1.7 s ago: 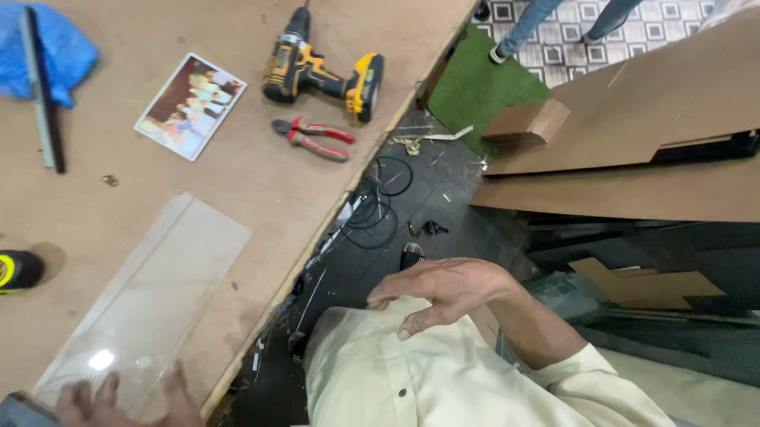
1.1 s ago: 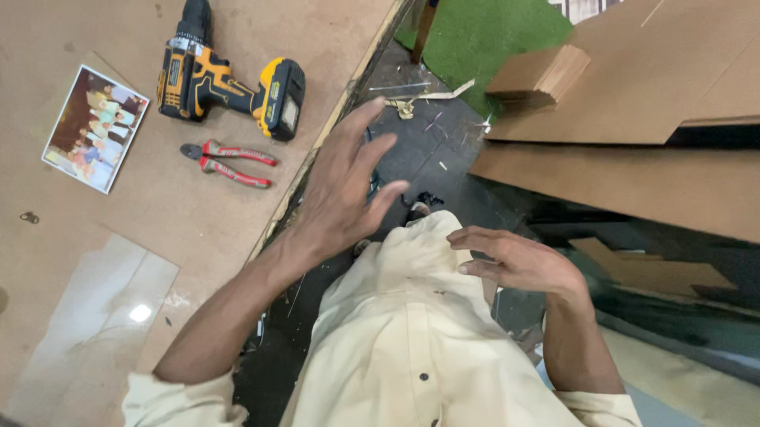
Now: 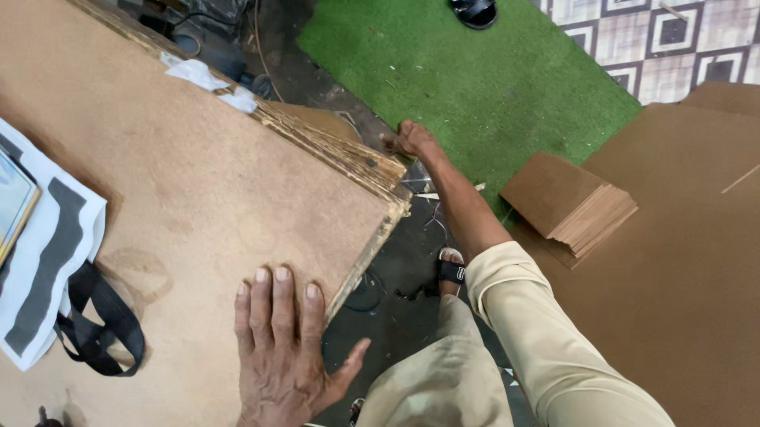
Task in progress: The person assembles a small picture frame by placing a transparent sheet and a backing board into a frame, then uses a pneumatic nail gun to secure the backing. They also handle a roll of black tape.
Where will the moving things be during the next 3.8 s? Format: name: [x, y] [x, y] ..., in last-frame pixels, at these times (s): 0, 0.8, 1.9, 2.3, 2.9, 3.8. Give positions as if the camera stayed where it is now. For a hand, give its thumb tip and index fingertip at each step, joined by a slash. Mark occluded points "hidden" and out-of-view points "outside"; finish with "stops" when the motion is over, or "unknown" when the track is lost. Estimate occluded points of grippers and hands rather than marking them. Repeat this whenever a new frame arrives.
left hand: [363, 340]/[312, 282] [356, 320]/[315, 263] outside outside outside outside
right hand: [382, 138]/[400, 138] [401, 111]/[409, 118] outside outside outside outside

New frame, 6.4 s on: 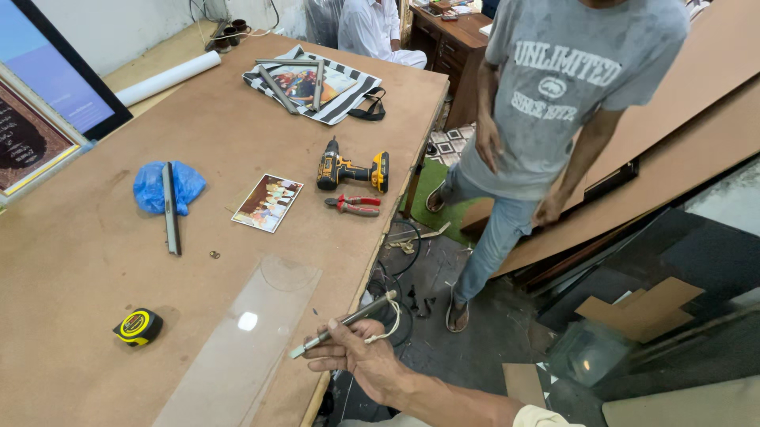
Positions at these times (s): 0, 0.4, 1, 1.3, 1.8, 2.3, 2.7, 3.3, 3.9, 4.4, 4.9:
metal glass cutter with string loop: [344, 324] [303, 342] [258, 326] [244, 343] [256, 332] [247, 347] [228, 344] [146, 409] [139, 414] [149, 421] outside
long clear glass sheet: [235, 350] [235, 350] [248, 342] [271, 337] [279, 326] [279, 343] [277, 333] [271, 344] stops
right hand: [336, 316]/[325, 325] [281, 341]/[269, 353] [253, 333]/[243, 341] [234, 346]/[231, 351] [230, 346]/[228, 350] [237, 343]/[232, 350] [205, 363]/[204, 367] outside outside outside outside

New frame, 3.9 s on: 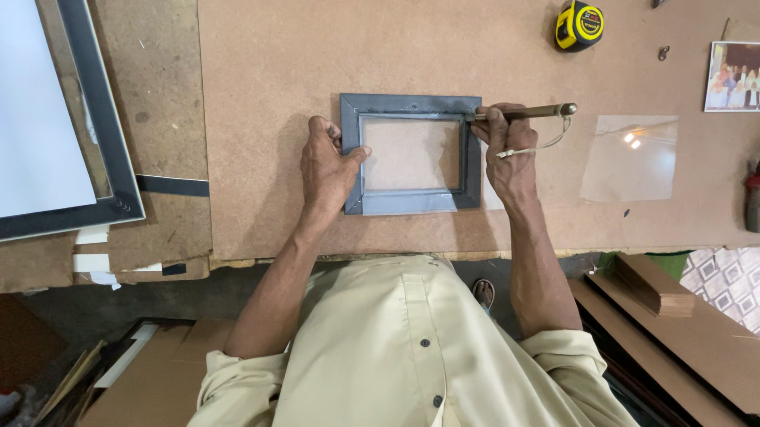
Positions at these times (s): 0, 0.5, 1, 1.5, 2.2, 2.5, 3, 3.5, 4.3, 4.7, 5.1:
metal glass cutter with string loop: [522, 113] [514, 125] [515, 157] [509, 216] [556, 207] [532, 265] [569, 304] [597, 392] outside outside outside
small grey picture frame: [411, 154] [411, 156] [412, 157] [408, 158] [415, 161] [410, 204] stops
long clear glass sheet: [522, 160] [522, 164] [521, 171] [516, 178] [565, 186] [511, 198] [590, 241] [554, 331] outside outside outside
left hand: [369, 149]/[341, 134] [368, 149]/[341, 134] [370, 154]/[340, 139] [365, 158]/[339, 142] [369, 168]/[339, 141] [443, 200]/[445, 165] [493, 196]/[496, 166] [586, 254]/[583, 239] outside outside [410, 369]/[401, 357]
right hand: [493, 109]/[488, 111] [483, 122]/[480, 124] [482, 153]/[478, 151] [483, 208]/[481, 202] [548, 240]/[546, 215] [512, 252]/[515, 247] [558, 289]/[561, 286] [553, 390]/[566, 363] outside outside outside

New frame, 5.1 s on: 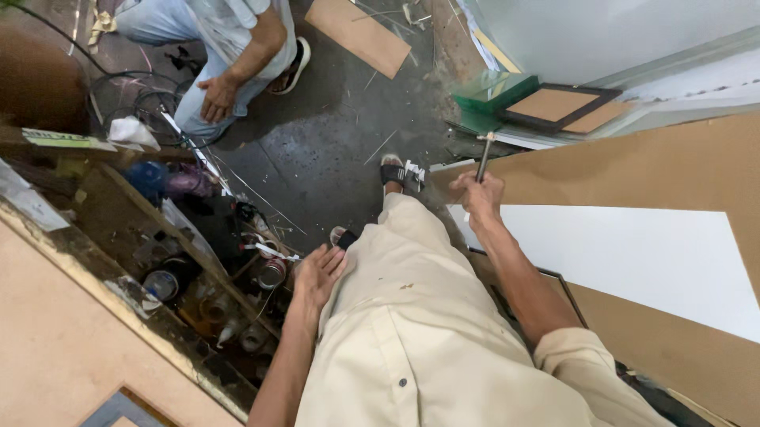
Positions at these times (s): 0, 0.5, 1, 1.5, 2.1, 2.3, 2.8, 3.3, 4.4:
metal glass cutter with string loop: [481, 172] [493, 79] [486, 76] [500, 88] [483, 136] [485, 137] [497, 119] [421, 140] outside
small grey picture frame: [122, 415] hidden hidden hidden hidden hidden hidden hidden [143, 383]
long clear glass sheet: [427, 149] [459, 80] [461, 75] [475, 79] [475, 79] [475, 79] [475, 79] hidden hidden
left hand: [320, 248]/[326, 246] [310, 223]/[309, 229] [300, 183]/[298, 185] [317, 191]/[316, 190] [339, 141]/[337, 143] [336, 128]/[333, 133] [336, 166]/[332, 172] [313, 232]/[309, 237] outside
right hand: [469, 173]/[468, 171] [482, 83]/[481, 81] [483, 75]/[480, 76] [488, 91]/[491, 95] [476, 129]/[475, 132] [482, 131]/[480, 134] [477, 130]/[476, 133] [425, 136]/[431, 139] outside

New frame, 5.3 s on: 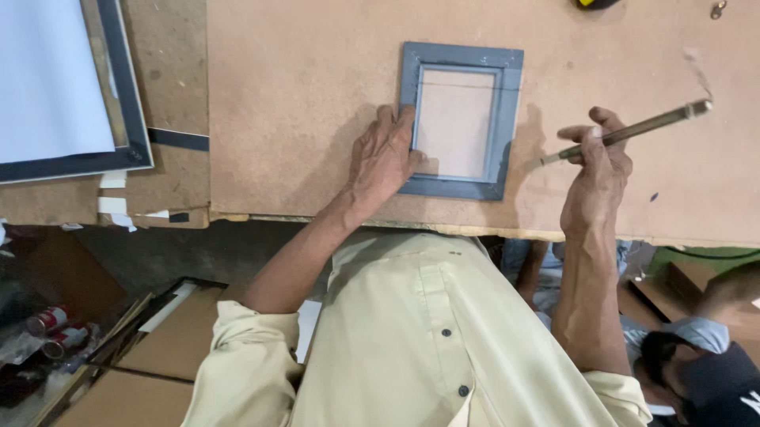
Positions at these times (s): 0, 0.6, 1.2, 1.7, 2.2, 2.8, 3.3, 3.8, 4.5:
metal glass cutter with string loop: [620, 135] [589, 105] [546, 83] [547, 86] [538, 83] [534, 108] [535, 150] [535, 198] [537, 165]
small grey picture frame: [457, 121] [442, 134] [441, 133] [444, 134] [443, 132] [443, 135] [444, 140] [446, 141] [448, 136]
left hand: [414, 159]/[408, 112] [429, 190]/[438, 122] stops
right hand: [582, 136]/[570, 125] [564, 94]/[548, 90] [519, 76]/[509, 75] [519, 77]/[510, 76] [507, 80]/[501, 82] [499, 101]/[497, 100] [502, 143]/[502, 138] [504, 193]/[504, 182] [514, 188]/[516, 186]

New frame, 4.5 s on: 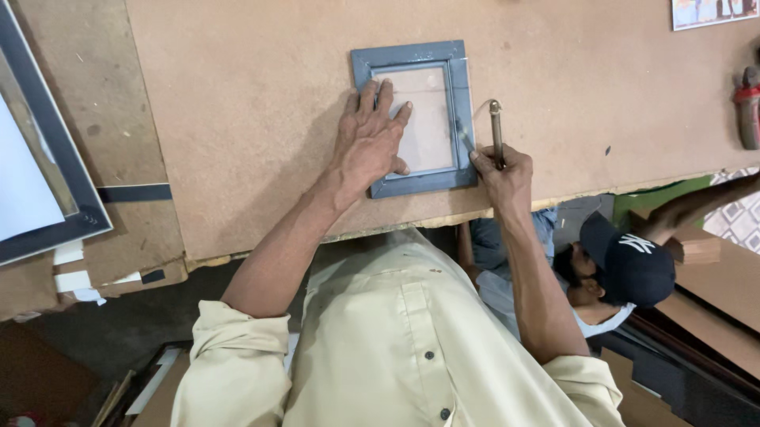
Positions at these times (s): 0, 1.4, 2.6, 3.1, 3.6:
metal glass cutter with string loop: [498, 145] [575, 123] [575, 123] hidden hidden
small grey picture frame: [414, 119] [368, 165] [406, 90] [406, 90] hidden
small clear glass pane: [417, 120] [361, 165] [361, 165] hidden hidden
narrow clear glass offcut: [464, 119] [544, 145] [544, 145] hidden hidden
left hand: [403, 179]/[406, 106] [320, 133]/[319, 108] [464, 262]/[458, 240] outside/[415, 409] outside
right hand: [479, 168]/[480, 166] [625, 77]/[652, 56] [684, 50]/[703, 15] [564, 398]/[565, 389] outside

